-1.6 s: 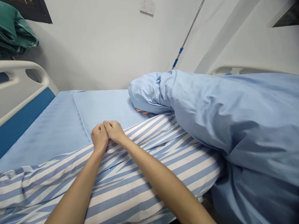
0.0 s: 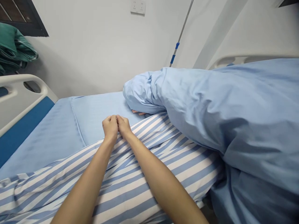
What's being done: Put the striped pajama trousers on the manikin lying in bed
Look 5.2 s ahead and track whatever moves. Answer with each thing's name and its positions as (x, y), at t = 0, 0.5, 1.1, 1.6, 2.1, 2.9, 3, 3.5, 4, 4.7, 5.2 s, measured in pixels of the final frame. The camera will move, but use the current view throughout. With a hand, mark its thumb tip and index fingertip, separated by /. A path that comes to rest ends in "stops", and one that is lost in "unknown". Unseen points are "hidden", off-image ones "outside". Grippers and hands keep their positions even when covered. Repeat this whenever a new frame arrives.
blue and white striped pajama trousers: (122, 171) (124, 170) (128, 168) (129, 170) (133, 169) (139, 170) (139, 170) (140, 167) (145, 164) (125, 163) (110, 166)
left hand: (113, 120)/(113, 124) (113, 123)/(114, 130) (122, 116)/(123, 122) (122, 120)/(123, 126) (127, 117)/(128, 123) (135, 118)/(135, 124) (135, 117)/(136, 123) (141, 111)/(142, 117) (154, 108)/(155, 114) (57, 145)/(52, 157) (43, 158)/(43, 168)
right hand: (116, 116)/(116, 123) (114, 117)/(116, 125) (125, 113)/(126, 120) (124, 114)/(127, 121) (129, 112)/(132, 119) (138, 111)/(141, 118) (139, 111)/(142, 119) (144, 106)/(148, 113) unknown

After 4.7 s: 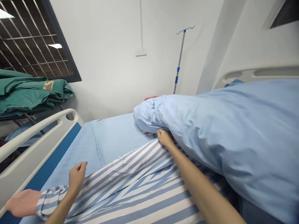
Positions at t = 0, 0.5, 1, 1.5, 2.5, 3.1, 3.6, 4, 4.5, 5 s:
blue and white striped pajama trousers: (138, 184) (125, 184) (118, 186) (114, 189) (128, 188) (123, 184) (122, 184) (125, 182) (130, 182) (132, 181)
left hand: (89, 163)/(86, 172) (79, 173)/(79, 181) (78, 166)/(82, 173) (101, 153)/(103, 161) (73, 173)/(73, 183) (70, 173)/(72, 180) (87, 167)/(86, 175) (92, 164)/(93, 172) (109, 154)/(110, 161) (117, 151)/(119, 157)
right hand: (159, 132)/(158, 136) (87, 161)/(90, 169) (84, 165)/(86, 175) (107, 153)/(110, 161) (122, 151)/(123, 156) (73, 170)/(71, 182) (86, 165)/(87, 175) (96, 160)/(98, 169) (112, 150)/(113, 158) (124, 147)/(126, 154)

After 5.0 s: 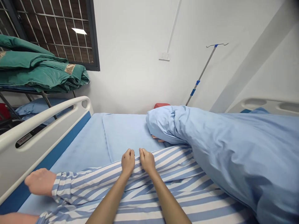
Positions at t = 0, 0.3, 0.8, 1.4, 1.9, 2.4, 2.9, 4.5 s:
blue and white striped pajama trousers: (146, 185) (144, 187) (137, 184) (138, 186) (141, 183) (145, 183) (153, 190) (139, 215)
left hand: (132, 151)/(133, 157) (117, 155)/(118, 162) (83, 164)/(87, 164) (106, 154)/(109, 160) (126, 150)/(126, 157) (133, 151)/(133, 158) (117, 174)/(113, 183) outside
right hand: (141, 148)/(140, 156) (140, 149)/(139, 156) (85, 162)/(84, 171) (110, 154)/(110, 163) (131, 149)/(129, 157) (140, 150)/(138, 156) (133, 173)/(130, 176) (101, 221)/(103, 222)

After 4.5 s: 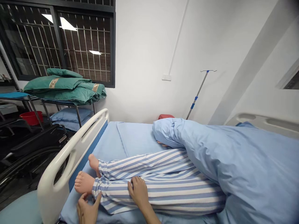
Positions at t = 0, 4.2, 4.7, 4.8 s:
left hand: (100, 190)/(91, 191) (119, 180)/(120, 180) (112, 178)/(113, 179) (112, 177)/(112, 179)
right hand: (131, 182)/(132, 183) (113, 187)/(114, 184) (118, 177)/(116, 179) (117, 173)/(116, 180)

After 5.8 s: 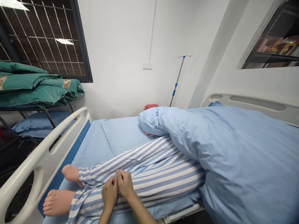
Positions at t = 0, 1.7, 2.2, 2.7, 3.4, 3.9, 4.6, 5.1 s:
blue and white striped pajama trousers: (139, 173) (140, 173) (137, 173) (140, 173) (145, 172) stops
left hand: (115, 176)/(114, 184) (97, 185)/(98, 184) (98, 179)/(101, 186) (118, 174)/(119, 183) (139, 171)/(137, 180) unknown
right hand: (119, 171)/(117, 181) (113, 176)/(112, 185) (102, 175)/(100, 188) (124, 169)/(125, 180) (140, 170)/(139, 177) (138, 172)/(138, 178) stops

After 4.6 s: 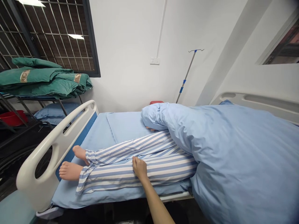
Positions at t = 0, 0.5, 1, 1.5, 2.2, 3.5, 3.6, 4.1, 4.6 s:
blue and white striped pajama trousers: (141, 160) (142, 159) (141, 159) (139, 158) (131, 158) (140, 157) (140, 158) (142, 158) (142, 159)
left hand: (66, 165)/(66, 167) (66, 164)/(70, 163) (65, 164)/(70, 164) (82, 158)/(85, 160) (103, 163)/(105, 167) (130, 154)/(130, 161) (132, 153)/(131, 160) (135, 158)/(135, 162) (116, 159)/(116, 165)
right hand: (134, 157)/(134, 162) (134, 157)/(134, 162) (134, 157)/(134, 163) (134, 158)/(134, 163) (108, 156)/(109, 165) (133, 154)/(132, 161) (134, 154)/(132, 161) (142, 157)/(142, 163) (142, 159)/(141, 164)

